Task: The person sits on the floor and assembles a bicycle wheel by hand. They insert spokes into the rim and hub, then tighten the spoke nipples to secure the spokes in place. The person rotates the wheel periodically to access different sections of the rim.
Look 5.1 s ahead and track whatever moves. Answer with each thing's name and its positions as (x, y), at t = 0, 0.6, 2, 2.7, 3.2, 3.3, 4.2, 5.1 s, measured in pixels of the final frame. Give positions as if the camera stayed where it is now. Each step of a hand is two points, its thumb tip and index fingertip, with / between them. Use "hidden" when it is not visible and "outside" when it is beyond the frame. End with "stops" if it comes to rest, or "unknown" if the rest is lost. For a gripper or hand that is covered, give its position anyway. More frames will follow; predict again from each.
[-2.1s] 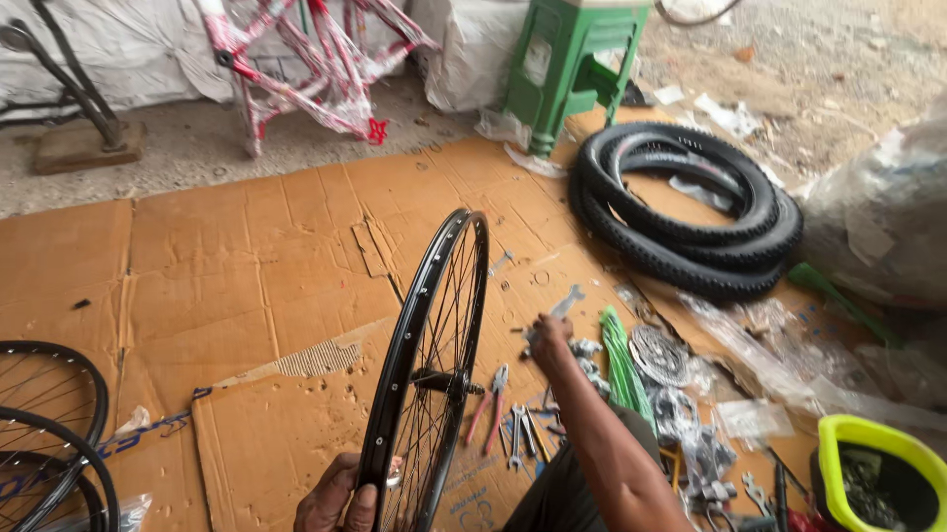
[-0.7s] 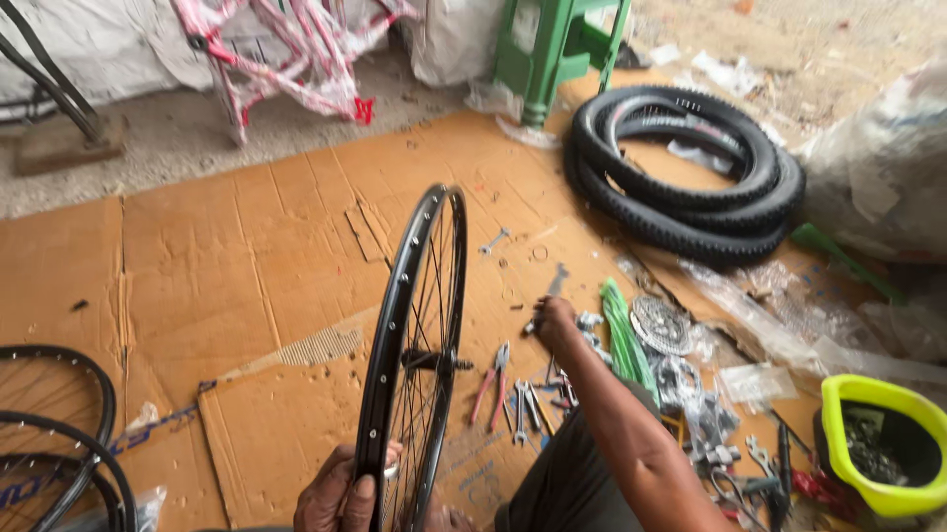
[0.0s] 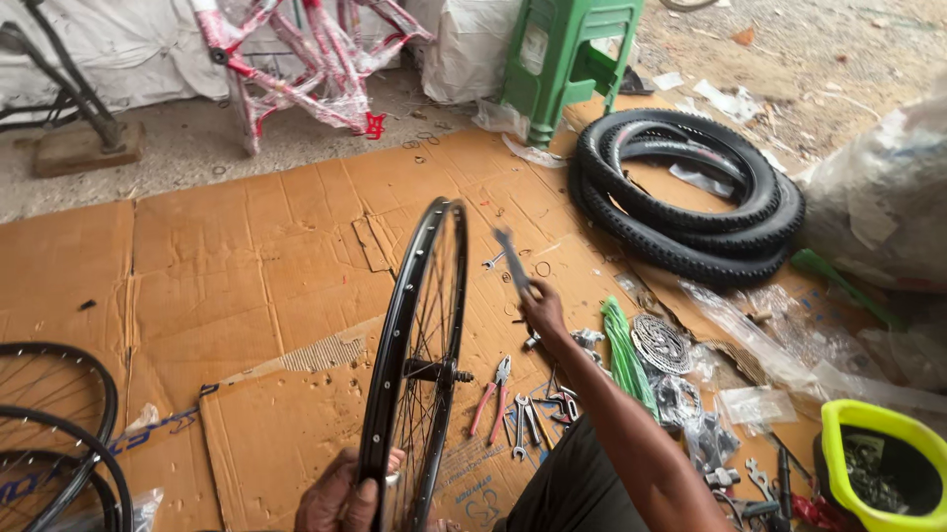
black spoked bicycle wheel: (420, 369) (418, 365) (436, 362) (431, 350) (410, 365) (407, 364) (424, 354) (399, 345)
large flat steel wrench: (516, 269) (439, 395) stops
small round silver spoke key: (391, 476) hidden hidden hidden (420, 385) hidden hidden hidden
left hand: (371, 480)/(389, 469) (381, 455)/(387, 430) (403, 456)/(393, 416) (412, 451)/(404, 439) (395, 431)/(384, 402) (393, 434)/(383, 401) (395, 416)/(384, 383) (366, 411)/(359, 382)
right hand: (517, 283)/(520, 274) (425, 430)/(404, 420) (448, 435)/(451, 409) (445, 404)/(440, 395) (446, 386)/(449, 369) (438, 427)/(438, 400) (413, 395)/(409, 363) (385, 428)/(385, 390)

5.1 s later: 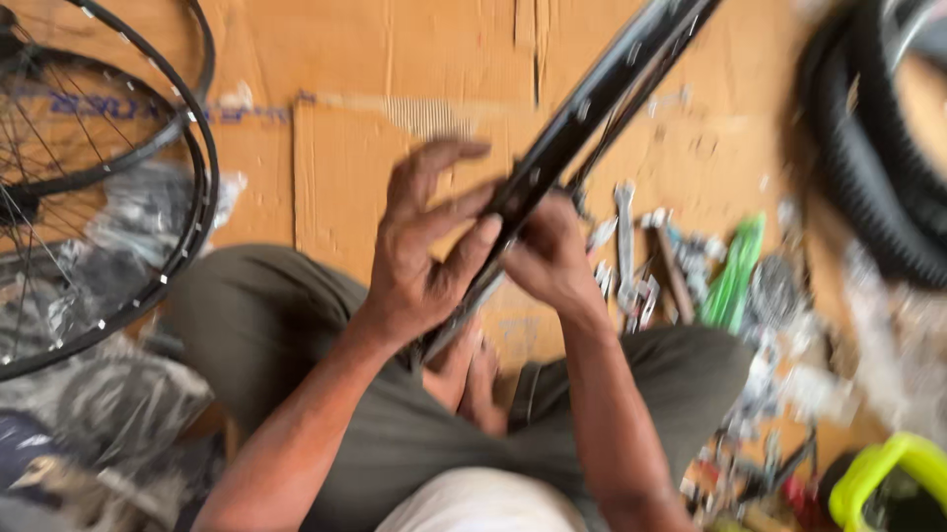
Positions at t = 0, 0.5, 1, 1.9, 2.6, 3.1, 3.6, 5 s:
black spoked bicycle wheel: (559, 163) (566, 187) (575, 191) (577, 187) (577, 179) (569, 190) (567, 198) (589, 187)
left hand: (500, 226)/(506, 188) (522, 250)/(535, 208) (533, 254)/(548, 214) (531, 248)/(552, 202) (534, 250)/(547, 229) (533, 244)/(544, 196) (524, 258)/(548, 203) (546, 273)/(562, 222)
right hand: (490, 243)/(504, 203) (551, 252)/(551, 209) (597, 229)/(578, 213) (583, 225)/(571, 206) (544, 222)/(557, 187) (564, 224)/(544, 206) (553, 244)/(556, 210) (575, 247)/(590, 219)

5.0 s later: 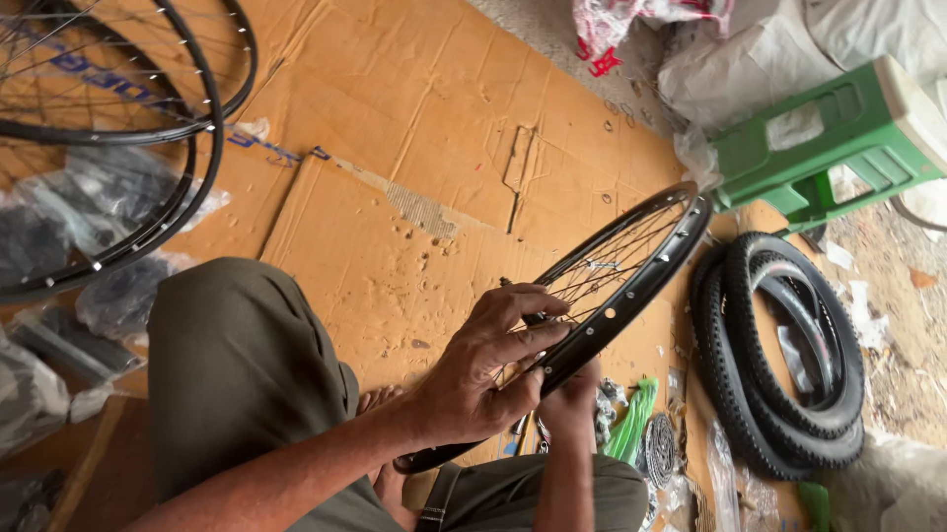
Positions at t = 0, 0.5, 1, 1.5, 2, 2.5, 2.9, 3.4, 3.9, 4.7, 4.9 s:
black spoked bicycle wheel: (570, 313) (570, 314) (574, 314) (575, 315) (570, 320) (558, 312) (550, 302) (552, 314) stops
left hand: (534, 374)/(566, 334) (540, 372)/(572, 332) (540, 380)/(576, 332) (537, 381)/(575, 337) (524, 380)/(525, 336) (532, 350)/(549, 307) (514, 338)/(534, 305) (505, 353)/(544, 317) (512, 351)/(541, 318) (514, 361)/(549, 325) (511, 360)/(550, 326)
right hand: (534, 361)/(550, 340) (538, 382)/(544, 367) (541, 372)/(544, 349) (531, 367)/(542, 350) (531, 375)/(541, 369) (518, 350)/(503, 327) (475, 351)/(480, 337) (498, 349)/(505, 314) (498, 355)/(500, 328) (516, 369)/(510, 336) (501, 363)/(513, 322)

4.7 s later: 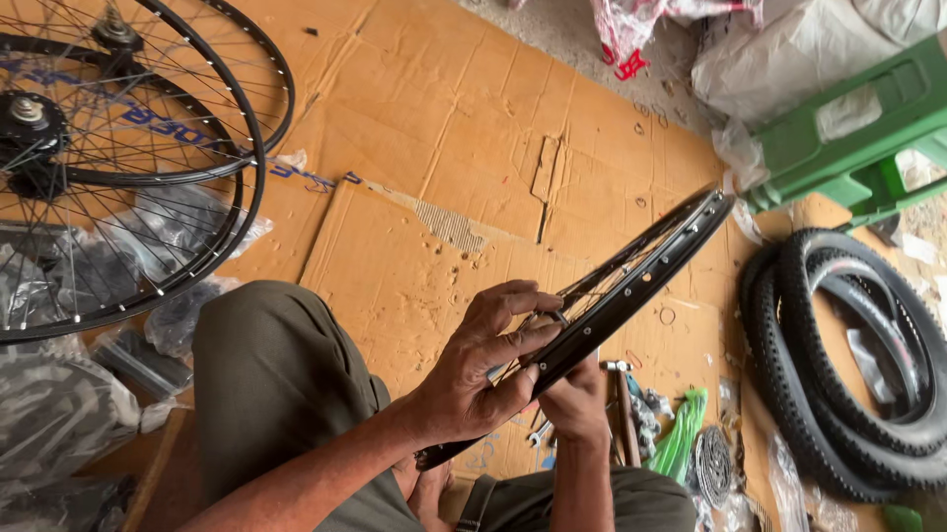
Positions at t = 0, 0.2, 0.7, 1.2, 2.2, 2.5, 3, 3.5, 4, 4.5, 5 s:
black spoked bicycle wheel: (577, 322) (575, 319) (582, 323) (585, 322) (574, 318) (578, 318) (584, 315) (586, 321) (593, 321) stops
left hand: (531, 369)/(562, 332) (529, 368)/(564, 333) (534, 372)/(565, 334) (535, 375)/(566, 333) (539, 361)/(555, 325) (539, 362)/(558, 325) (539, 366)/(555, 330) (545, 383)/(569, 346) (553, 394)/(577, 352) (554, 399)/(575, 357) (553, 404)/(578, 360)
right hand: (542, 379)/(536, 346) (527, 373)/(539, 331) (548, 380)/(546, 340) (533, 381)/(542, 370) (537, 404)/(538, 380) (542, 414)/(530, 358) (526, 377)/(542, 345) (543, 399)/(551, 378) (549, 386)/(565, 364) (554, 403)/(578, 361) (554, 393)/(555, 385)

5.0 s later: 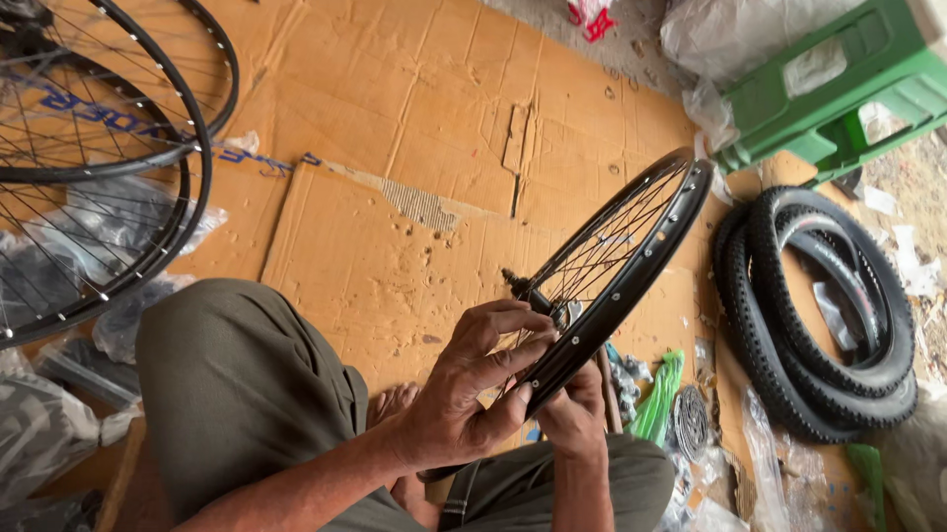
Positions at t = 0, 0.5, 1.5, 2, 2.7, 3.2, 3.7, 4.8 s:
black spoked bicycle wheel: (570, 301) (579, 306) (551, 299) (550, 301) (555, 308) (566, 307) (559, 308) (564, 296)
left hand: (528, 389)/(552, 342) (535, 398)/(562, 356) (508, 335)/(527, 292) (506, 335)/(523, 298) (522, 359)/(547, 314) (523, 357)/(552, 321) (523, 358)/(554, 325) (498, 334)/(514, 303)
right hand: (533, 371)/(533, 362) (555, 392)/(555, 378) (482, 327)/(495, 305) (483, 356)/(492, 316) (514, 357)/(518, 330) (541, 352)/(543, 331) (556, 349)/(531, 324) (511, 318)/(533, 308)

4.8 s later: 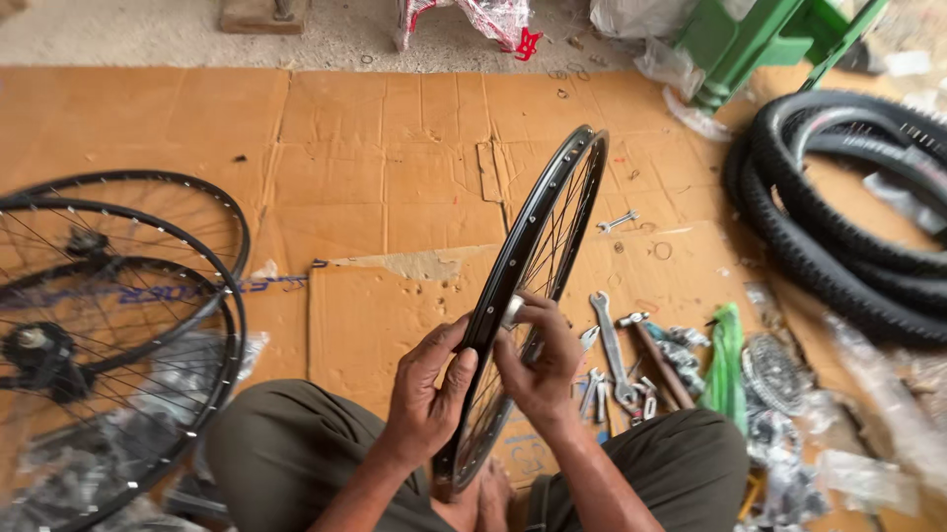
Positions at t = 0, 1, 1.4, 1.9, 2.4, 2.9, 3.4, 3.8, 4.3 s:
black spoked bicycle wheel: (525, 300) (539, 301) (543, 303) (540, 308) (539, 301) (535, 307) (534, 302) (547, 308) (579, 314)
small round silver spoke key: (512, 310) (487, 355) (501, 358) (498, 380) (488, 367) (511, 360) (511, 360) (511, 360) (543, 354)
left hand: (471, 355)/(479, 323) (466, 361)/(477, 324) (466, 368)/(478, 333) (477, 375)/(484, 339) (469, 361)/(478, 344) (489, 357)/(498, 350) (488, 348)/(495, 342) (504, 366)/(513, 352) (531, 352)/(538, 339)
right hand: (493, 336)/(508, 320) (478, 399)/(477, 368) (487, 414)/(488, 370) (481, 380)/(483, 346) (479, 409)/(477, 360) (511, 463)/(500, 426) (491, 440)/(495, 433) (506, 458)/(506, 447) (536, 356)/(531, 340)

